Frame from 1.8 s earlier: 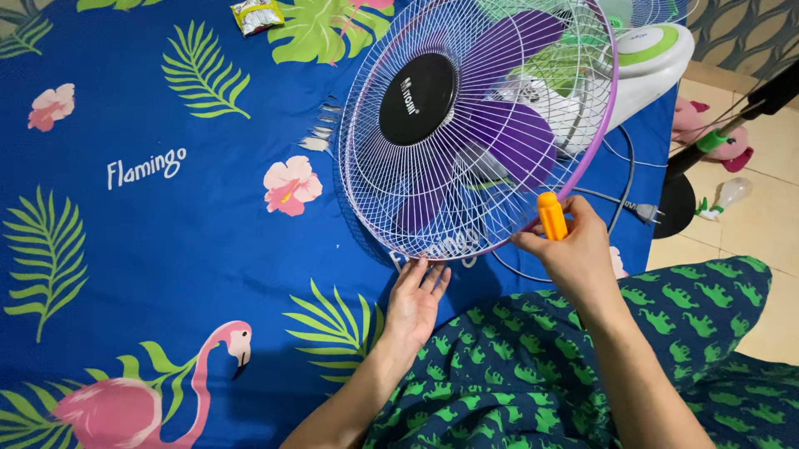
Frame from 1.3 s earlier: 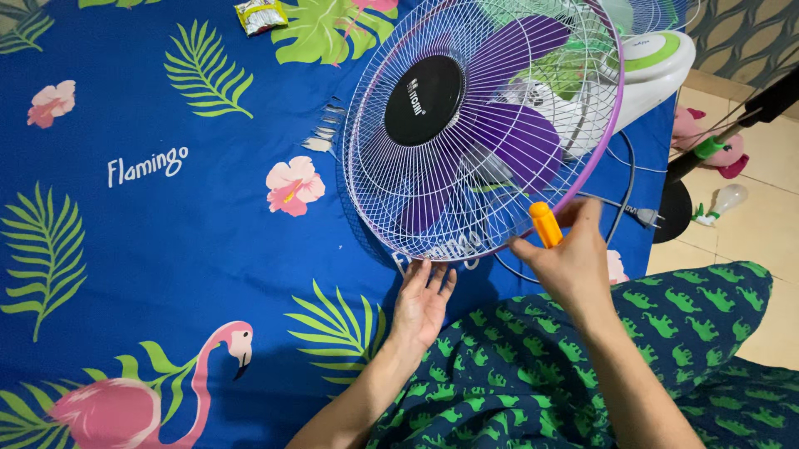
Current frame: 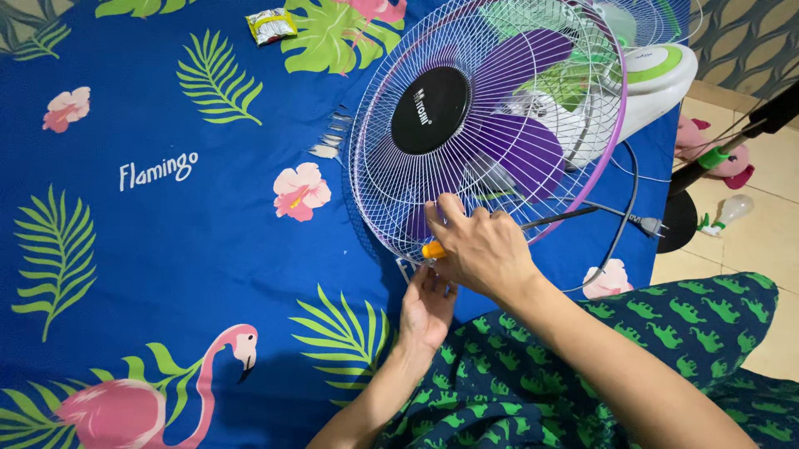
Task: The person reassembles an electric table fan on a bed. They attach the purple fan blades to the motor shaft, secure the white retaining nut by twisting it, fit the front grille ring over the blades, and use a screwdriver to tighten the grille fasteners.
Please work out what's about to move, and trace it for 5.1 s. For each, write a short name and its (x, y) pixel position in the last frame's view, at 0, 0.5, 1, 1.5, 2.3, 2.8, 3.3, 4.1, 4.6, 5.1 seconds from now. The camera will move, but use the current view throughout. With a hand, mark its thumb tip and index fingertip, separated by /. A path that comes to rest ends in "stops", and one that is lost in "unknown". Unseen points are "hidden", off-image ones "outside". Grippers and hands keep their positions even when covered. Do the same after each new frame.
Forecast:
orange-handled screwdriver: (499, 233) (497, 230) (498, 231) (493, 232) (499, 235) (500, 250) (541, 240) (606, 168) (575, 182) (556, 194)
table fan with purple blades and grille: (491, 135) (486, 133) (485, 134) (477, 135) (485, 134) (484, 142) (475, 170) (443, 218) (434, 221) (428, 231)
left hand: (420, 267)/(430, 261) (419, 263)/(427, 258) (421, 264)/(427, 258) (422, 271)/(421, 260) (370, 236)/(374, 228) (335, 198)/(342, 198) (359, 120)/(370, 127) (338, 150)/(346, 150) (486, 90)/(501, 83) (476, 119)/(486, 125)
right hand: (441, 261)/(434, 203) (439, 257)/(432, 206) (435, 262)/(430, 208) (443, 251)/(433, 218) (443, 257)/(435, 222) (450, 259)/(440, 230) (489, 246)/(475, 195) (568, 164)/(565, 165) (539, 179)/(539, 184) (524, 204)/(526, 198)

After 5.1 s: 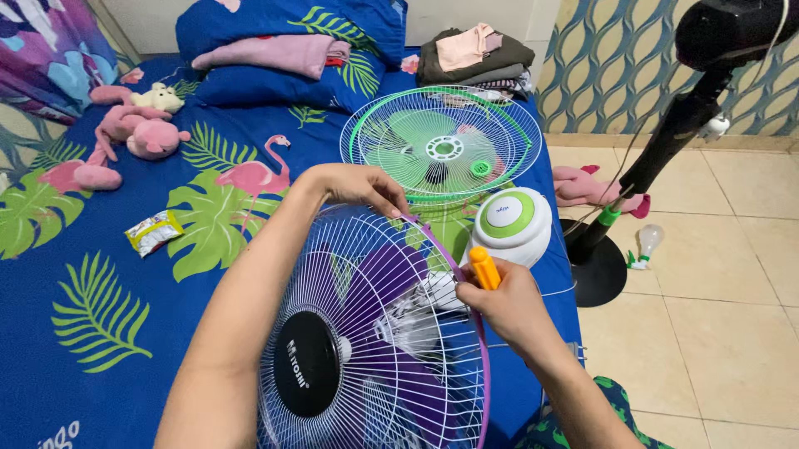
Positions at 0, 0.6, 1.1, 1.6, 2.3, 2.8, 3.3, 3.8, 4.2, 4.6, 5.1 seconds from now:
orange-handled screwdriver: (486, 271) (481, 282) (490, 270) (537, 236) (494, 246) (492, 247) (493, 246) (492, 245) (478, 262) stops
table fan with purple blades and grille: (381, 339) (381, 336) (387, 326) (379, 326) (366, 326) stops
left hand: (395, 217)/(406, 218) (387, 206)/(400, 203) (364, 200)/(376, 196) (404, 198)/(416, 187) (405, 210)/(412, 207) (403, 210)/(413, 207) (404, 214)/(415, 207) (405, 215)/(414, 208) (405, 213)/(413, 206) (406, 217)/(416, 210) (409, 221)/(418, 214)
right hand: (460, 289)/(462, 281) (449, 292)/(464, 292) (458, 281)/(469, 282) (526, 244)/(533, 230) (539, 260)/(537, 253) (534, 261)/(534, 255) (535, 260)/(535, 253) (535, 260)/(536, 253) (499, 280)/(510, 268) (483, 285)/(504, 271) (485, 269)/(494, 285)

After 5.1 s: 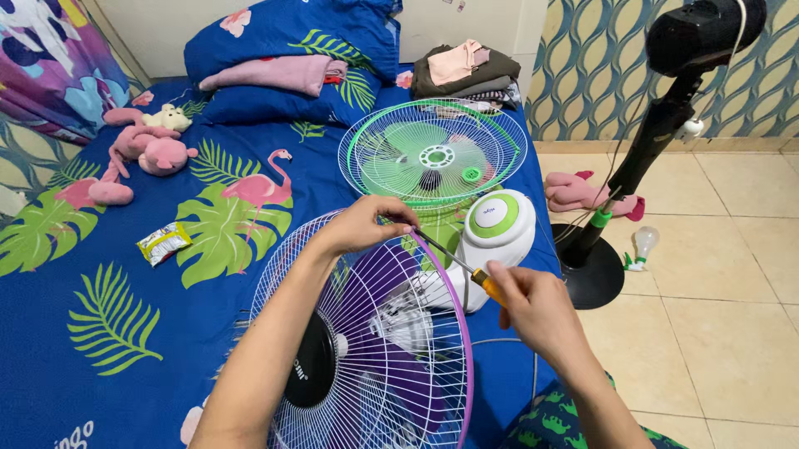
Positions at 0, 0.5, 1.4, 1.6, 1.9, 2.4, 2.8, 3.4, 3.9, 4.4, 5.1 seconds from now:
left hand: (408, 233)/(418, 225) (403, 230)/(395, 216) (410, 236)/(405, 220) (409, 235)/(403, 220) (408, 235)/(401, 222) (413, 239)/(402, 215) (412, 241)/(395, 227) stops
right hand: (484, 278)/(494, 294) (492, 281)/(509, 274) (519, 260)/(512, 283) (497, 271)/(515, 276) (485, 276)/(493, 313) (508, 287)/(523, 276) (493, 295)/(517, 283) (496, 293)/(513, 309) (502, 286)/(511, 319) (511, 292)/(525, 281) (498, 297)/(511, 305)

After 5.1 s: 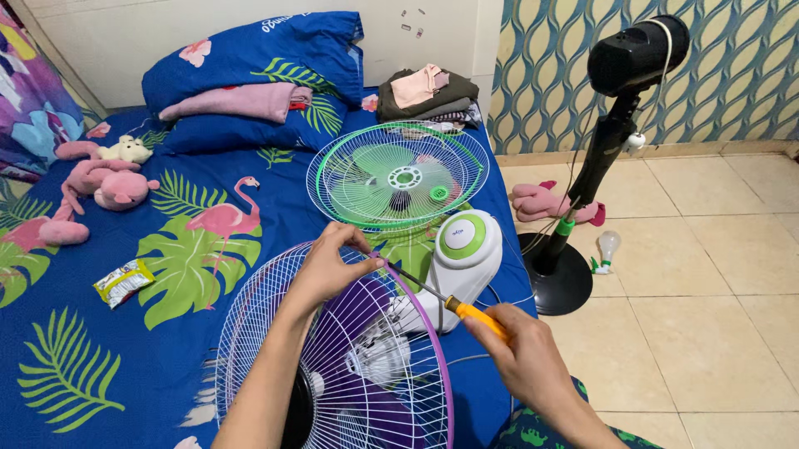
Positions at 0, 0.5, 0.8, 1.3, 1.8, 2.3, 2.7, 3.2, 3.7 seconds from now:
left hand: (382, 267)/(367, 253) (384, 268)/(372, 250) (388, 269)/(377, 248) (388, 266)/(377, 247) (386, 266)/(376, 247) (385, 266)/(372, 239) (378, 257)/(367, 234) (378, 255)/(383, 244) (382, 259)/(389, 249)
right hand: (472, 321)/(484, 328) (464, 334)/(478, 312) (466, 309)/(472, 320) (480, 326)/(487, 305) (480, 305)/(477, 331) (478, 313)/(486, 326) (481, 289)/(474, 325) (460, 324)/(467, 299) (462, 320)/(474, 305)

